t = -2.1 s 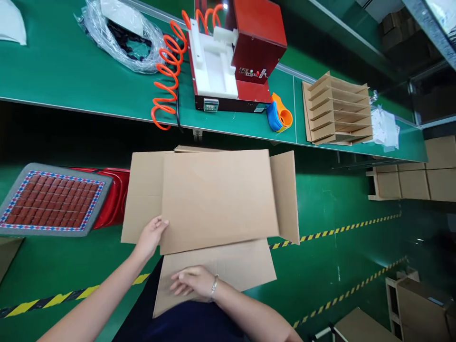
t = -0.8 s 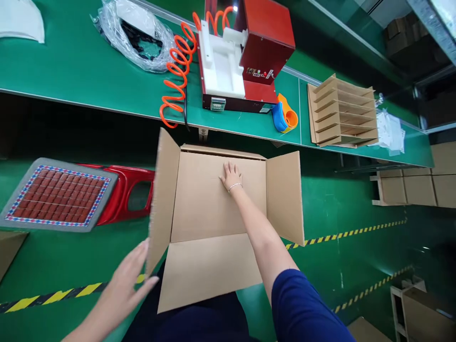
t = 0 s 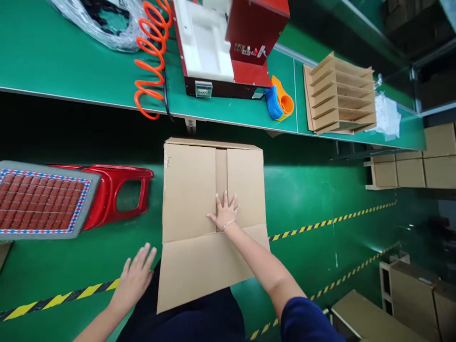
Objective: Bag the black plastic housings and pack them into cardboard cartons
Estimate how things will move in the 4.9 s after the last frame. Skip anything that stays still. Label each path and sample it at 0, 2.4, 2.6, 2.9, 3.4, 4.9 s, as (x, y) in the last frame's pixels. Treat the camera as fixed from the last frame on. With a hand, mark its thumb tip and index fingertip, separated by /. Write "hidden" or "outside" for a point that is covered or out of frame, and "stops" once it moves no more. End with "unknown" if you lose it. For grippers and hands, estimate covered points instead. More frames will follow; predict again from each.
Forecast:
brown cardboard carton: (214, 204) (211, 205) (212, 204) (210, 206) (209, 203) (204, 204)
blue and orange tape dispenser: (279, 101) (282, 99) (264, 127) (229, 183) (224, 176) (213, 211)
left hand: (153, 262)/(160, 245) (171, 195)/(156, 192) (170, 196)/(156, 192) (167, 223)/(150, 212) (180, 198)/(169, 187) (151, 212)/(158, 216)
right hand: (205, 213)/(215, 194) (287, 102)/(286, 106) unknown

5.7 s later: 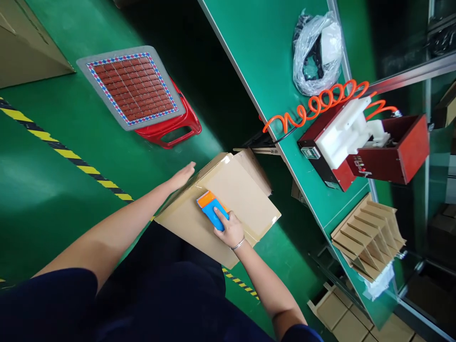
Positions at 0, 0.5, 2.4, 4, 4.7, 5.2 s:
brown cardboard carton: (217, 204) (222, 207) (231, 216) stops
blue and orange tape dispenser: (213, 211) (218, 221) (255, 269) (201, 277) (197, 311) (186, 222)
left hand: (197, 170)/(196, 170) (201, 191)/(209, 180) (289, 227)/(283, 224) (212, 265)/(209, 272) (230, 326)/(216, 312) (218, 210)/(205, 206)
right hand: (214, 228)/(213, 209) (223, 240)/(222, 220) (252, 281)/(263, 269) (208, 285)/(212, 274) (181, 330)/(204, 332) (166, 237)/(197, 232)

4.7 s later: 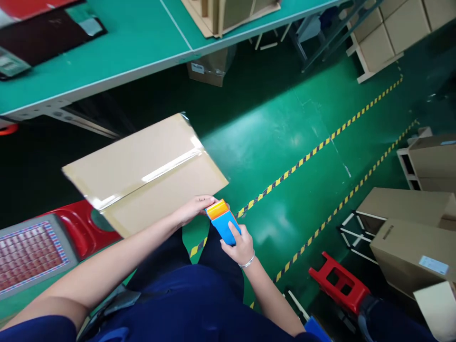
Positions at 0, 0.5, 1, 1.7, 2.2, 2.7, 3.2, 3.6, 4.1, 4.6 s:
brown cardboard carton: (148, 178) (148, 178) (148, 178) (144, 177) (140, 178) (141, 182) (154, 162) (174, 163) (168, 156) (155, 177)
blue and orange tape dispenser: (224, 221) (84, 239) (97, 241) (140, 292) (152, 256) (148, 42) (137, 18) stops
left hand: (217, 200)/(219, 207) (55, 210)/(61, 222) (53, 155)/(60, 162) (82, 167)/(82, 166) (80, 167)/(80, 167) (83, 161)/(89, 164) (178, 118)/(179, 116) (182, 119)/(180, 121) (148, 118)/(148, 117) (93, 188)/(97, 190)
right hand: (223, 238)/(227, 221) (78, 263)/(69, 236) (84, 264)/(89, 235) (132, 316)/(138, 282) (145, 263)/(157, 243) (144, 55)/(135, 31) (232, 170)/(236, 172) (225, 173)/(219, 176) (210, 143)/(209, 140) (170, 123)/(175, 109)

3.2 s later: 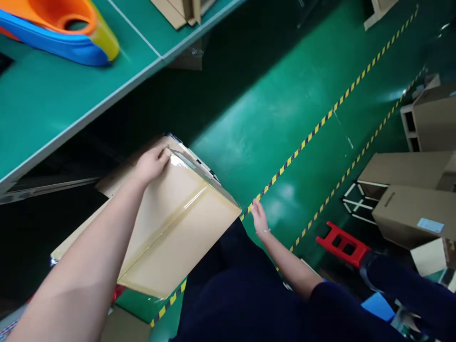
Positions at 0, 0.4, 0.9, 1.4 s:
brown cardboard carton: (160, 226) (182, 218) (175, 219) (165, 227)
left hand: (169, 154)/(168, 147) (173, 152)/(171, 152) (132, 171)/(131, 166) (101, 260)/(104, 253)
right hand: (246, 201)/(248, 194) (237, 200)/(230, 200) (213, 172)/(211, 167) (161, 165)/(161, 143)

